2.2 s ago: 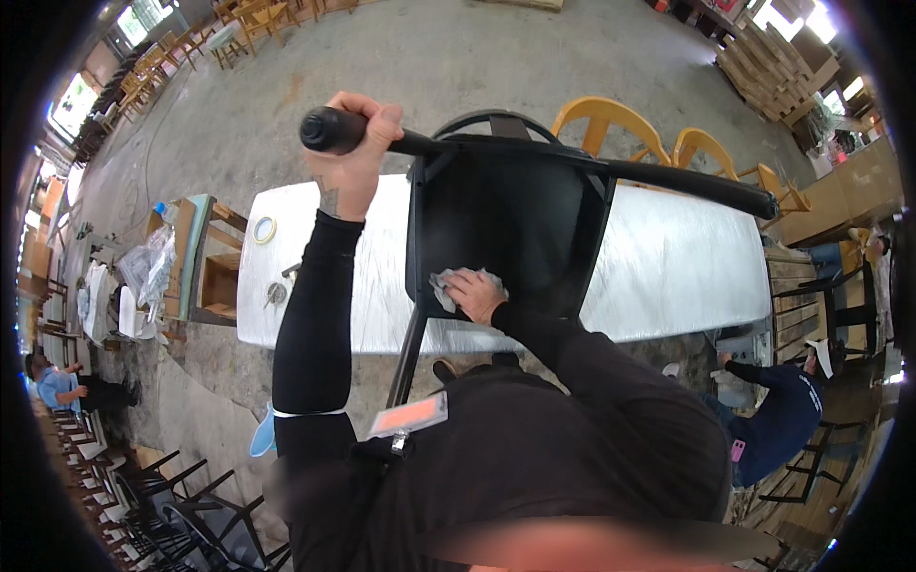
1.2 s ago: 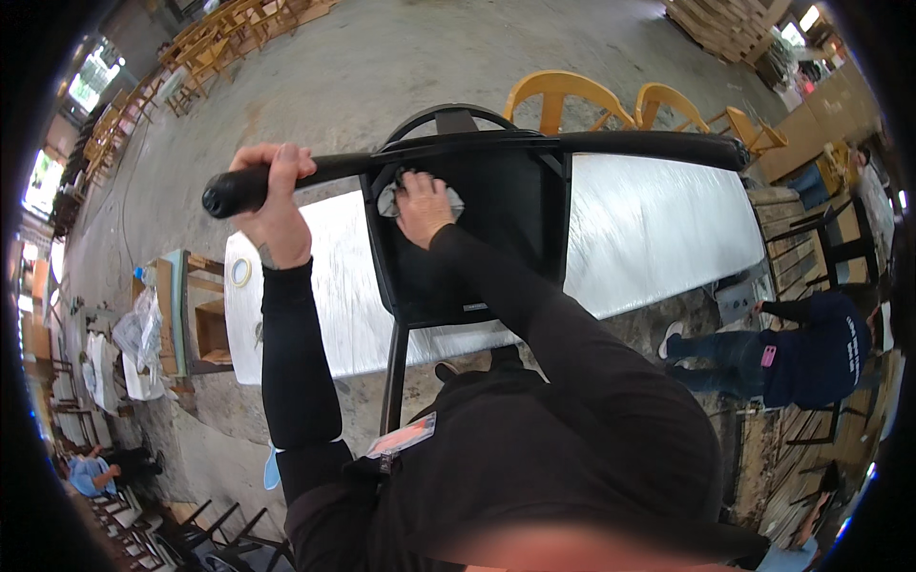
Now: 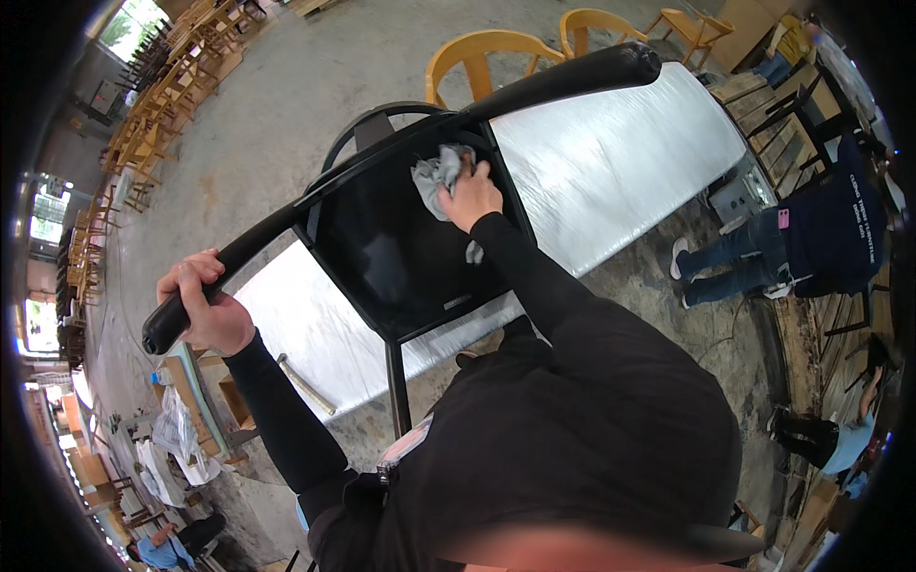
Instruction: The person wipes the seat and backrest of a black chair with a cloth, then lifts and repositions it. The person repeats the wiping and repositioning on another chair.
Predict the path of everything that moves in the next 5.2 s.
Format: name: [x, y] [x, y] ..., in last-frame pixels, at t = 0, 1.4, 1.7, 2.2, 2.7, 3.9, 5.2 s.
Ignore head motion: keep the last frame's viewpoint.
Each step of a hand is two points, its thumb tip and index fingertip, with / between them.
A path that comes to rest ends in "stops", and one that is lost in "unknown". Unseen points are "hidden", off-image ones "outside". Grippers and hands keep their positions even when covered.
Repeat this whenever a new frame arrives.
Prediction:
black wooden chair: [415, 232] [376, 264] [349, 281] [336, 288] [331, 296] [325, 308] [324, 278]
grey cloth: [441, 179] [367, 218] [402, 254] [390, 252] [440, 294] [498, 270] [359, 154]
left hand: [184, 265]/[191, 277] [192, 256]/[198, 262] [195, 253]/[196, 257] [188, 247]/[190, 264] [184, 244]/[188, 259] [189, 246]/[187, 262] [209, 255]/[209, 270]
right hand: [442, 190]/[469, 159] [380, 239]/[358, 207] [381, 281]/[366, 268] [373, 270]/[361, 256] [436, 302]/[432, 301] [502, 278]/[502, 274] [372, 157]/[352, 124]

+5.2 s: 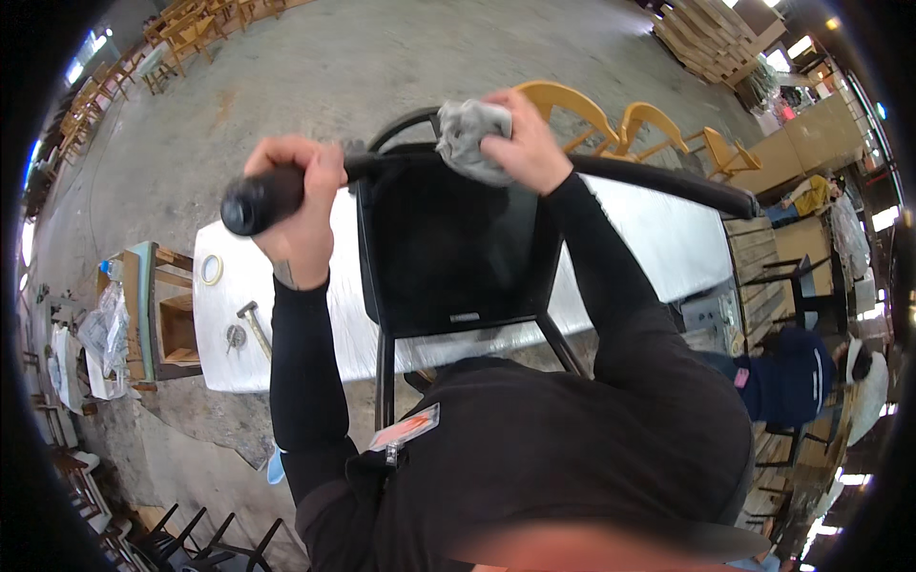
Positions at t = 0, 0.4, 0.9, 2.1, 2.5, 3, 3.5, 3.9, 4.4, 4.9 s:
black wooden chair: [458, 240] [480, 137] [462, 121] [461, 170] [465, 168] [444, 149] [406, 163] [417, 156] [445, 146] [436, 149]
grey cloth: [472, 140] [431, 135] [449, 138] [472, 117] [477, 113] [495, 124] [340, 194] [364, 143] [532, 154] [434, 106]
left hand: [325, 146]/[312, 163] [323, 181]/[300, 192] [324, 210]/[300, 214] [313, 208]/[310, 218] [343, 163]/[325, 201] [311, 148]/[317, 200] [297, 188]/[311, 221] [306, 174]/[316, 209] [309, 150]/[317, 190] [307, 167]/[318, 204]
right hand: [485, 149]/[479, 110] [425, 128]/[423, 116] [448, 140]/[450, 142] [523, 167]/[526, 181] [480, 120]/[478, 113] [491, 124]/[492, 123] [347, 193]/[350, 195] [373, 144]/[370, 140] [528, 160]/[533, 164] [428, 115]/[431, 116]

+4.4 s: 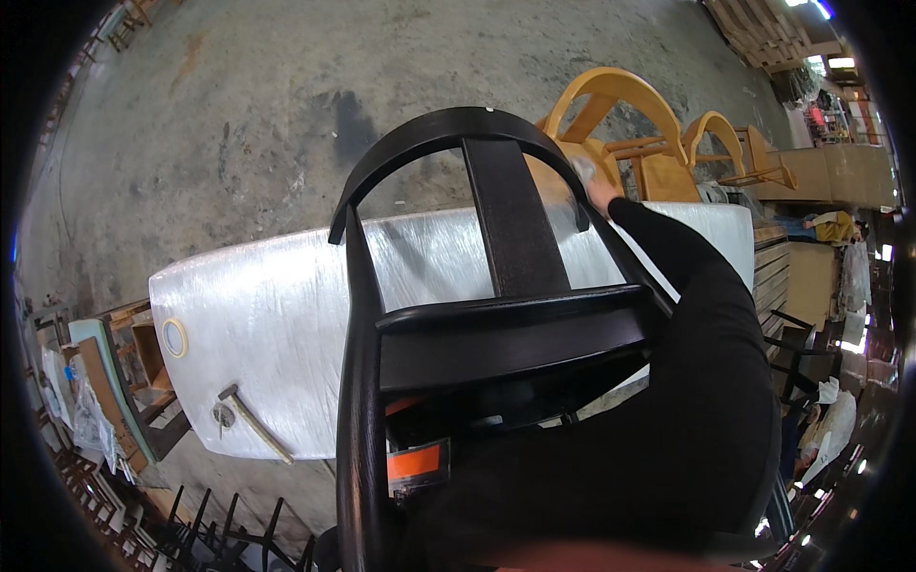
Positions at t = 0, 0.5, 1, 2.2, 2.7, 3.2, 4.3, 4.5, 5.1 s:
black wooden chair: [512, 350] [495, 354] [456, 356] [493, 359] [512, 354] [523, 351] [520, 347] [513, 349] [530, 547]
grey cloth: [582, 172] [463, 100] [324, 203] [440, 141] [459, 122] [507, 127] [594, 198] [583, 219] [525, 58]
right hand: [577, 182]/[580, 184] [450, 118]/[453, 113] [336, 204]/[333, 192] [460, 156]/[431, 123] [471, 143]/[463, 113] [527, 149]/[519, 124] [589, 211]/[580, 194] [573, 214]/[582, 194] [543, 66]/[550, 50]

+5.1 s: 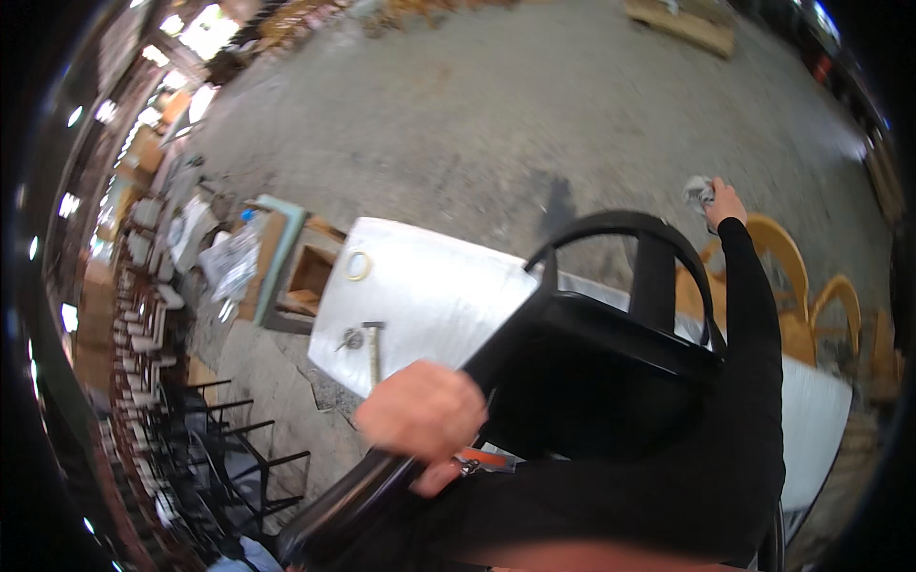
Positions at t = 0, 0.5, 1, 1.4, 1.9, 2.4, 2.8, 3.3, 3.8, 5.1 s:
black wooden chair: [601, 379] [504, 526] [498, 548] [602, 484] [602, 527] [625, 543] [632, 492] [662, 517] outside hidden
grey cloth: [700, 194] [663, 177] [594, 385] [403, 365] [430, 382] stops
left hand: [462, 462]/[444, 458] [492, 390]/[483, 350] [434, 522]/[432, 491] [413, 513]/[414, 485] [417, 421]/[407, 374] [430, 347]/[431, 358] [432, 368]/[443, 363] [430, 442]/[436, 441] unknown
right hand: [708, 202]/[715, 190] [684, 271]/[672, 222] outside/[510, 571] [415, 516]/[404, 471] [603, 565]/[619, 543] [589, 531]/[586, 527] [595, 471]/[592, 474] [612, 490]/[613, 498] [690, 556]/[687, 557] [803, 512]/[800, 517]

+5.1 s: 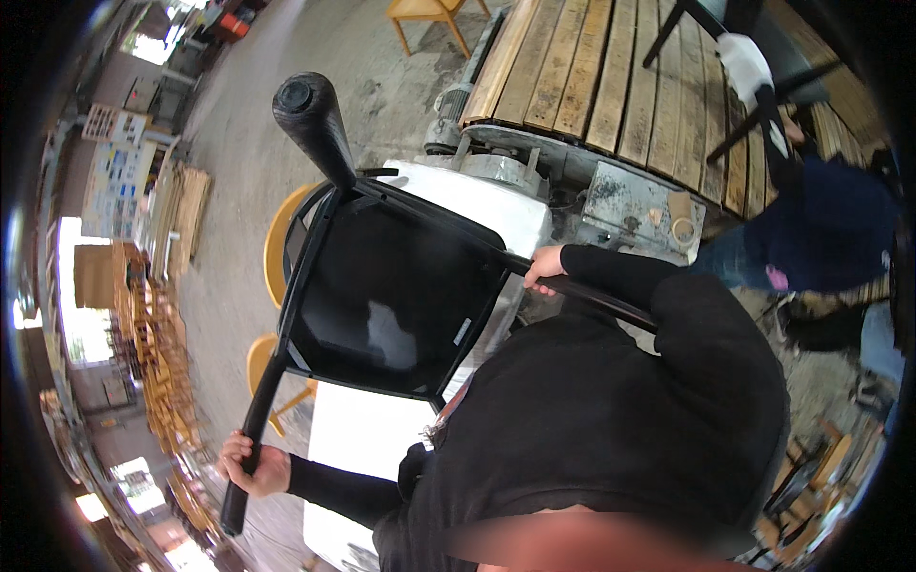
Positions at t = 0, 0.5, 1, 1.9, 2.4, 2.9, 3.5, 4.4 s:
black wooden chair: [398, 293] [413, 259] [403, 277] [420, 301] stops
left hand: [225, 457]/[237, 460] [245, 453]/[256, 450] [261, 397]/[263, 398] [658, 483]/[665, 473] [642, 530]/[646, 520] [612, 541]/[613, 535] outside outside
right hand: [521, 286]/[531, 287] [536, 255]/[546, 253] [533, 232]/[552, 237] [484, 492]/[484, 473] [452, 471]/[448, 457] outside/[516, 571] [433, 539]/[427, 533] outside

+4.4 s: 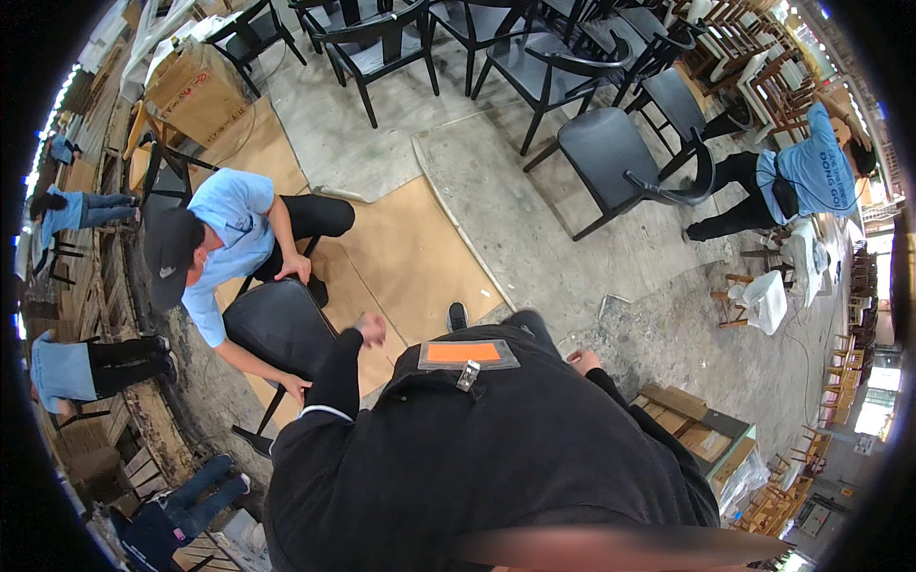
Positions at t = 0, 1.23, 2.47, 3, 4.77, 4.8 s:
black wooden chair: [381, 51] [373, 37] [397, 79] [390, 79] [177, 522] [200, 554]
left hand: [392, 333]/[386, 334] [363, 101]/[360, 107] [387, 87]/[386, 97] [370, 94]/[375, 98] [618, 393]/[588, 418] [619, 401]/[590, 425]
right hand: [573, 362]/[569, 359] [391, 22]/[387, 15] [377, 32]/[381, 28] [374, 28]/[378, 20] unknown

